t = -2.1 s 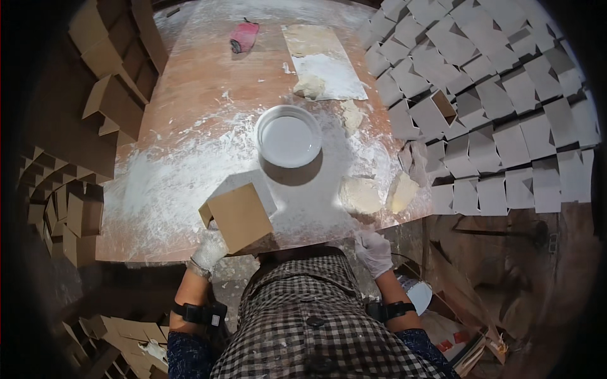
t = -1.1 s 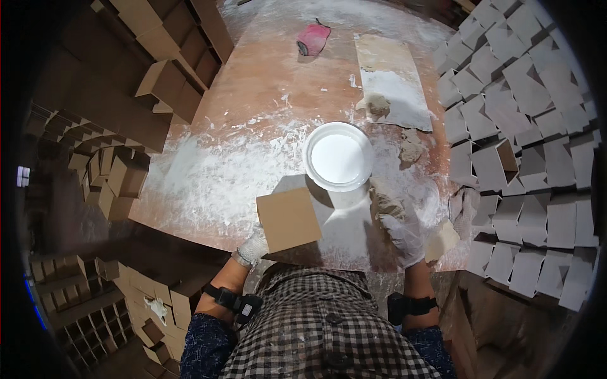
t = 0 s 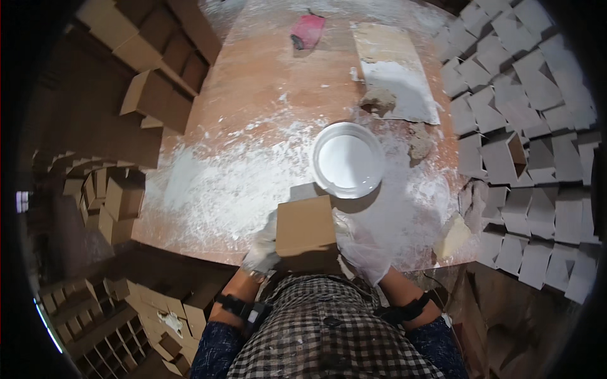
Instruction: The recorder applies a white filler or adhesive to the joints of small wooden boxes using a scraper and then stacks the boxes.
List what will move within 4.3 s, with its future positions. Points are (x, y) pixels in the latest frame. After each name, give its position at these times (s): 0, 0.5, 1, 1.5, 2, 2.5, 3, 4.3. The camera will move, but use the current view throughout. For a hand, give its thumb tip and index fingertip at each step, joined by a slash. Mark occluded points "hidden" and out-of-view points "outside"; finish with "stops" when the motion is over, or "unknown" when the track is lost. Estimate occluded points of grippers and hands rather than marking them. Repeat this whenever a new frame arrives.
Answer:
small open wooden box: (305, 230) (286, 231) (287, 246) (298, 248) (295, 247) (295, 249) (296, 231) (305, 225)
paint-soaked cream sponge: (345, 239) (313, 226) (300, 236) (328, 244) (311, 234) (306, 243) (364, 195) (345, 233)
left hand: (285, 233)/(287, 212) (268, 241)/(283, 229) (268, 250)/(279, 235) (278, 259)/(291, 239) (281, 258)/(285, 247) (278, 254)/(284, 240) (266, 241)/(283, 224) (293, 239)/(288, 226)
right hand: (329, 234)/(324, 213) (315, 256)/(303, 229) (305, 261)/(289, 246) (329, 251)/(324, 241) (308, 247)/(306, 249) (313, 254)/(304, 254) (371, 208)/(362, 200) (352, 246)/(342, 237)

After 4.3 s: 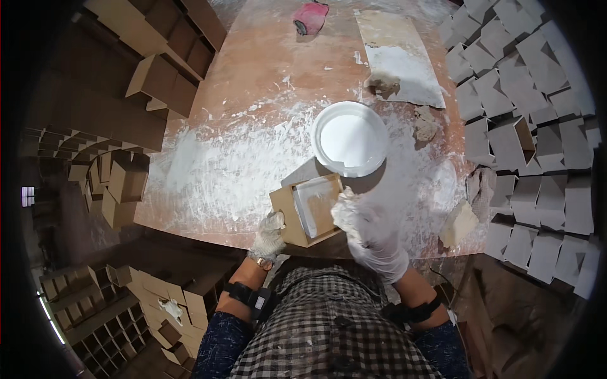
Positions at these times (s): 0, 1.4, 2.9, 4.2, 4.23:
small open wooden box: (308, 209) (314, 208) (321, 207) stops
paint-soaked cream sponge: (344, 209) (341, 207) (354, 244) (356, 232) (352, 231)
left hand: (295, 223)/(291, 210) (288, 211)/(295, 202) (295, 212)/(300, 206) (295, 211)/(300, 201) (296, 211)/(299, 201)
right hand: (353, 224)/(341, 213) (343, 213)/(339, 202) (349, 227)/(342, 219) (350, 231)/(351, 228) (346, 233)/(345, 229)

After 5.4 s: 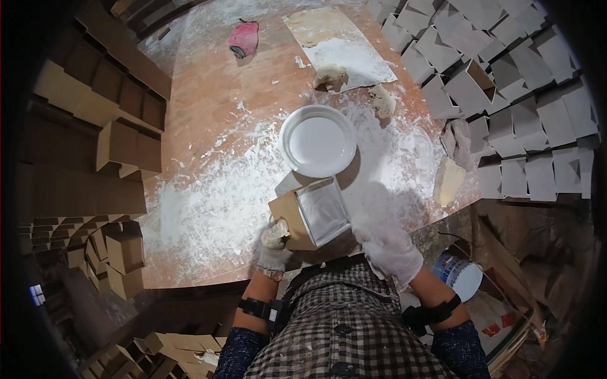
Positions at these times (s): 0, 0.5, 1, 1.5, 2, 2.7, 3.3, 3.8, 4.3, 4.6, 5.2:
small open wooden box: (311, 214) (302, 215) (305, 216) (307, 214) (311, 211) (309, 214) (305, 223) (323, 219) stops
paint-soaked cream sponge: (366, 237) (315, 212) (315, 193) (345, 233) (372, 225) (377, 216) (365, 211) (368, 214) (372, 206) (345, 194) (351, 191)
left hand: (291, 226)/(292, 216) (287, 218)/(292, 213) (290, 220)/(296, 215) (285, 218)/(292, 212) (272, 216)/(284, 211) (275, 215)/(284, 206) (277, 204)/(293, 202) (256, 237)/(260, 228) (315, 246)/(329, 221) (323, 225)/(324, 211) (324, 217)/(332, 203)
right hand: (363, 242)/(355, 221) (309, 202)/(310, 196) (328, 208)/(312, 191) (350, 251)/(333, 236) (369, 233)/(367, 211) (373, 222)/(373, 203) (358, 217)/(359, 196) (365, 223)/(364, 202) (370, 209)/(363, 194) (356, 214)/(341, 199) (365, 211)/(350, 195)

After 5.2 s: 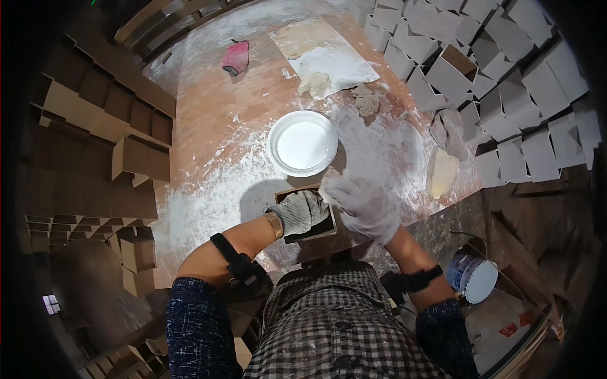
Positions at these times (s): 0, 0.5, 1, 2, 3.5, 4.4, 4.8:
small open wooden box: (307, 213) (299, 209) (277, 231) (301, 215) stops
paint-soaked cream sponge: (331, 187) (345, 237) (359, 219) (315, 158) (309, 225) (294, 199) (298, 215)
left hand: (314, 215)/(322, 203) (304, 213)/(311, 199) (280, 237)/(280, 220) (304, 228)/(301, 209) (318, 224)/(313, 207) (326, 211)/(317, 188) (322, 218)/(316, 199)
right hand: (347, 206)/(329, 190) (355, 257)/(341, 247) (353, 231)/(350, 214) (321, 165)/(314, 155) (328, 236)/(305, 213) (309, 218)/(288, 192) (317, 223)/(292, 201)

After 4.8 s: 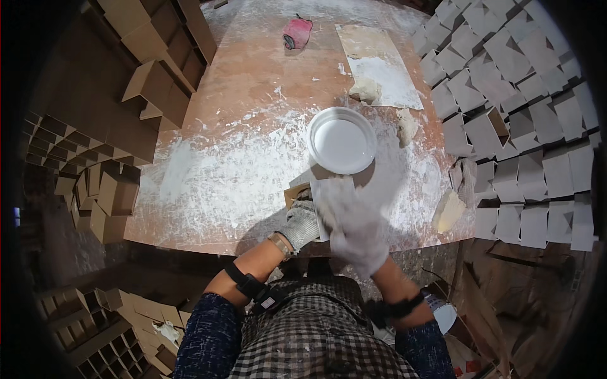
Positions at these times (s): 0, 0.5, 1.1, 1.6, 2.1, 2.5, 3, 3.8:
paint-soaked cream sponge: (330, 208) (362, 233) (358, 241) (335, 256) (317, 201) (360, 208) (364, 260) (353, 236)
left hand: (334, 219)/(334, 198) (321, 223)/(322, 202) (325, 225)/(324, 202) (326, 225)/(325, 204) (324, 214)/(327, 201) (327, 217)/(327, 204) (320, 213)/(325, 199) (322, 209)/(323, 201)
right hand: (344, 223)/(330, 193) (364, 249)/(353, 223) (362, 257)/(355, 229) (339, 276)/(330, 244) (329, 233)/(316, 197) (371, 234)/(362, 204) (369, 276)/(362, 255) (353, 249)/(356, 223)

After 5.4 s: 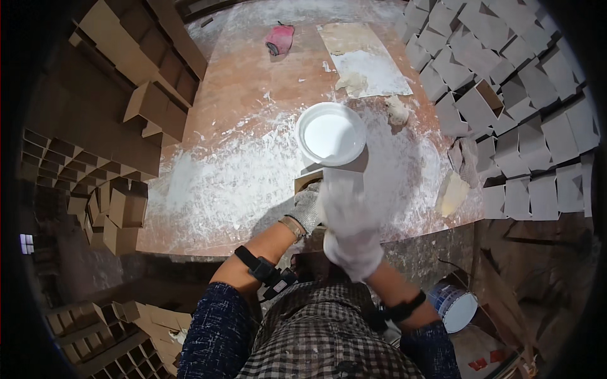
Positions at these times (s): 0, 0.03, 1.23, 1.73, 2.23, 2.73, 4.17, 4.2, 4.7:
small open wooden box: (330, 194) (331, 194) (339, 195) (335, 209) (339, 207) (330, 201) (336, 204) stops
paint-soaked cream sponge: (332, 199) (335, 183) (377, 248) (365, 188) (378, 264) (350, 189) (369, 191) (364, 206) (357, 227)
left hand: (337, 205)/(336, 191) (340, 201)/(339, 185) (335, 198)/(331, 195) (342, 206)/(344, 190) (338, 212)/(339, 200) (341, 206)/(341, 189) (340, 213)/(339, 200) (338, 213)/(337, 201) (335, 213)/(334, 204)
right hand: (339, 216)/(333, 188) (340, 208)/(334, 180) (378, 270)/(364, 252) (373, 210)/(362, 184) (376, 274)/(375, 259) (354, 217)/(347, 197) (362, 220)/(360, 196) (360, 226)/(360, 202) (356, 232)/(357, 209)

